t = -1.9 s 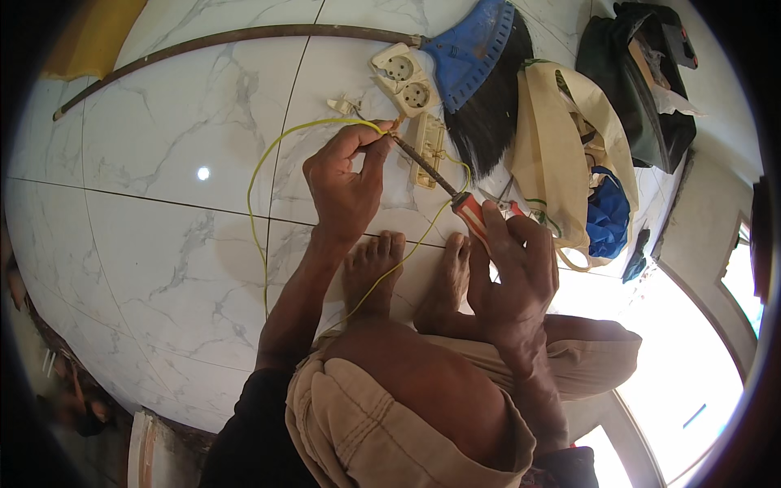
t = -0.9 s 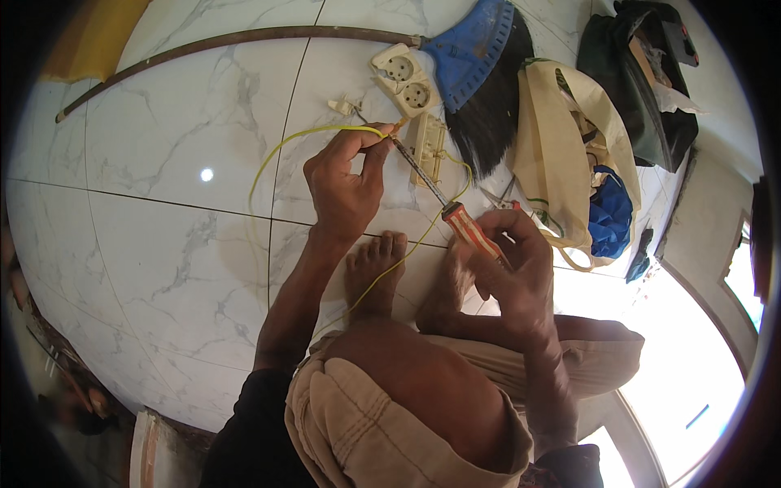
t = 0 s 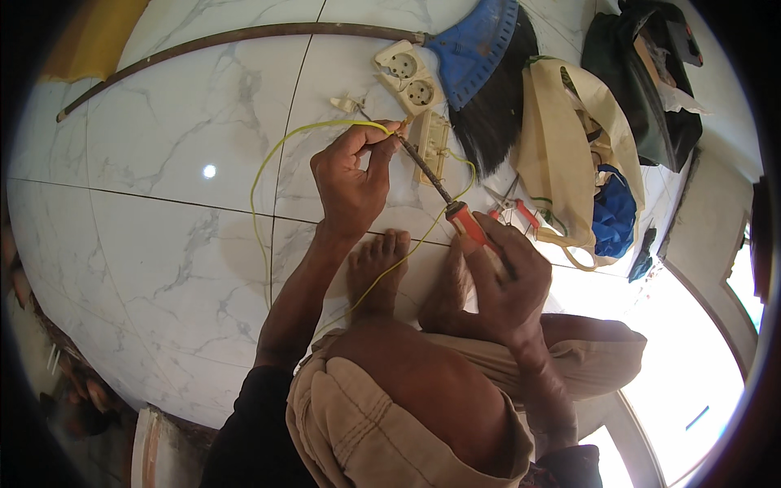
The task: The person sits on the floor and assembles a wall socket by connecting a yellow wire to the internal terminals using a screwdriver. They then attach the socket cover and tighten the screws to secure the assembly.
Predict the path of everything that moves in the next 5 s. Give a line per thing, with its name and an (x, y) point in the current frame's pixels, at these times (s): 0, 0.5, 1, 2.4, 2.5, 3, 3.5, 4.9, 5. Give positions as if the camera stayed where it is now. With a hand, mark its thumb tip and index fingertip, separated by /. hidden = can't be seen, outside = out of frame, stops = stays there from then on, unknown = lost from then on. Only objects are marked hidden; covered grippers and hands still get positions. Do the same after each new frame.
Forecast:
yellow wire with brass terminal: (255, 183) (267, 188) (257, 181) (274, 182) (268, 180) (279, 171) (278, 183) (270, 185) (270, 185)
right hand: (465, 250)/(485, 210) (463, 245)/(476, 219) (469, 248)/(477, 210) (450, 248)/(462, 209) (452, 246)/(462, 211) (455, 242)/(463, 206) (455, 241)/(461, 209) (466, 230)/(448, 223) (466, 230)/(448, 223)

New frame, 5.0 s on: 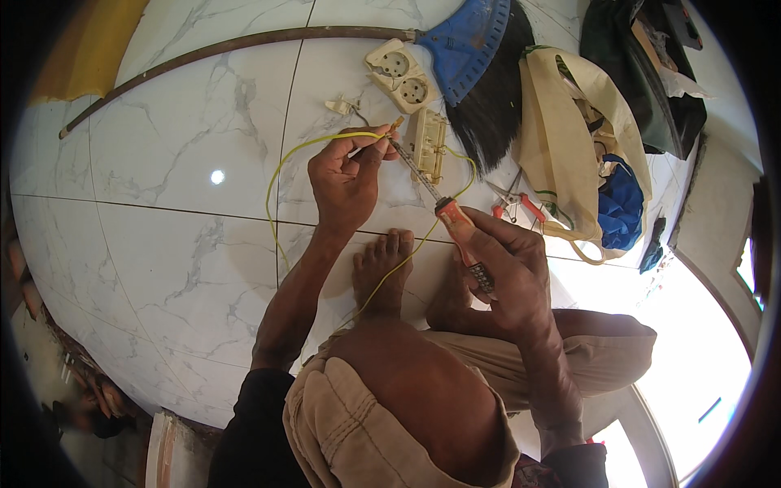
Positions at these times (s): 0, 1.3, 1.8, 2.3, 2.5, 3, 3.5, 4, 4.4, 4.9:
red-handled screwdriver: (444, 206) (514, 106) (492, 81) stops
yellow wire with brass terminal: (270, 190) (303, 165) (316, 162) (312, 161) (292, 161) (269, 141) (268, 136) (248, 102) (240, 95) (242, 93)
left hand: (382, 144)/(386, 131) (393, 133)/(387, 116) (404, 145)/(398, 131) (419, 144)/(413, 144) (429, 150)/(421, 154) (417, 140)/(400, 119) (409, 152)/(402, 140) (395, 131)/(434, 134) (384, 127)/(433, 132) (390, 125)/(436, 130)
right hand: (465, 227)/(448, 221) (512, 126)/(521, 103) (412, 136)/(409, 130) (427, 170)/(421, 176) (427, 176)/(421, 180) (444, 148)/(440, 148) (455, 148)/(454, 137) (438, 129)/(441, 131) (442, 130)/(442, 130) (439, 129)/(438, 123)

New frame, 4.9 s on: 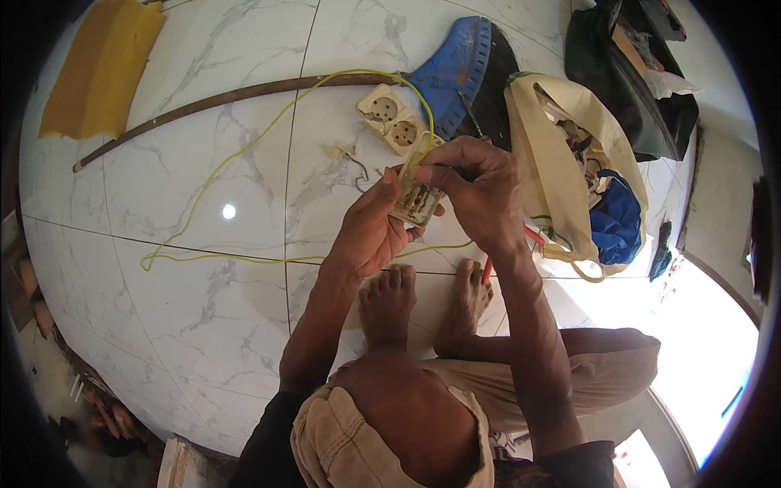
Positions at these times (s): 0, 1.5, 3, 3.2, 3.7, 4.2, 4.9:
yellow wire with brass terminal: (244, 149) (252, 175) (239, 159) (232, 163) (227, 169) (230, 166) (236, 126)
cream open socket base: (419, 184) (410, 187) (389, 175) (384, 175) (383, 179) (382, 187) (394, 200)
left hand: (381, 170)/(425, 170) (403, 182)/(418, 163) (390, 176)/(396, 165) (390, 175)/(393, 164) (395, 179)/(396, 170) (377, 185)/(391, 175) (378, 197)/(397, 181)
right hand: (425, 171)/(424, 166) (429, 161)/(414, 150) (418, 186)/(414, 153) (414, 184)/(414, 153) (420, 181)/(409, 164) (419, 128)/(388, 113) (442, 143)/(433, 147)

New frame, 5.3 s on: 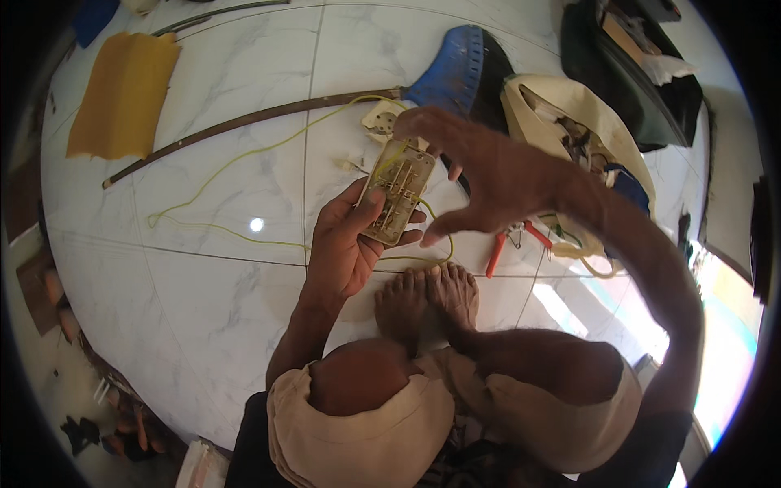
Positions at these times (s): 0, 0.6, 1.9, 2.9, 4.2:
yellow wire with brass terminal: (250, 152) (268, 152) (273, 191) (299, 203) (299, 195)
cream open socket base: (394, 193) (357, 221) (340, 281) (356, 269) (352, 260)
left hand: (373, 191)/(397, 177) (341, 211)/(352, 206) (333, 270)/(344, 260) (377, 291)/(365, 244) (370, 278)/(348, 214)
right hand: (429, 218)/(403, 135) (413, 247)/(388, 164) (397, 247)/(387, 246) (424, 237)/(396, 244) (425, 239)/(395, 241)

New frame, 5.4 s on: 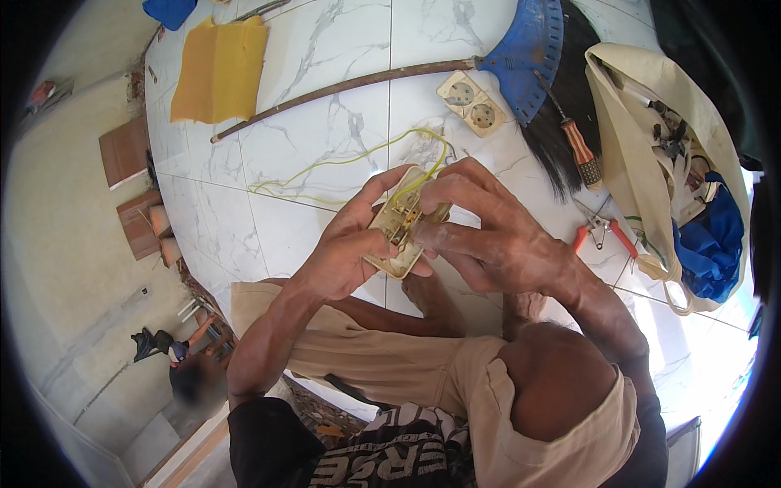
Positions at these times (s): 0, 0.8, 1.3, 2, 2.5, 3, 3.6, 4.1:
yellow wire with brass terminal: (342, 161) (346, 158) (358, 156) (364, 143) stops
left hand: (391, 249)/(413, 170) (414, 243)/(414, 172) (417, 244)/(412, 164) (416, 245)/(424, 194) (415, 249)/(421, 202) (418, 246)/(422, 198) (415, 244)/(417, 194) (411, 245)/(409, 184)
right hand: (445, 250)/(428, 237) (462, 239)/(421, 239) (461, 206)/(453, 188) (452, 208)/(455, 195) (455, 211)/(448, 195) (452, 206)/(450, 191) (442, 210)/(444, 196) (446, 196)/(443, 181)

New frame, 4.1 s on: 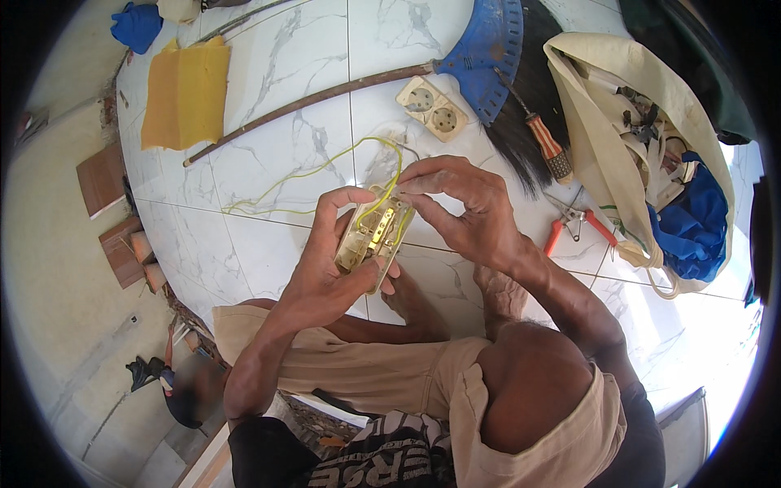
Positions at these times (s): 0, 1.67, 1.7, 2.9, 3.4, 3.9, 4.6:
yellow wire with brass terminal: (327, 162) (327, 173) (326, 175) (321, 146) (322, 152) (317, 151) (310, 152)
left hand: (380, 259)/(373, 198) (379, 269)/(384, 215) (380, 271)/(384, 217) (377, 269)/(368, 238) (375, 268)/(366, 235) (374, 268)/(353, 227) (379, 271)/(360, 224)
right hand: (411, 206)/(406, 192) (434, 224)/(407, 196) (434, 226)/(409, 198) (430, 224)/(420, 205) (426, 227)/(414, 212) (412, 220)/(407, 204) (404, 215)/(392, 213)

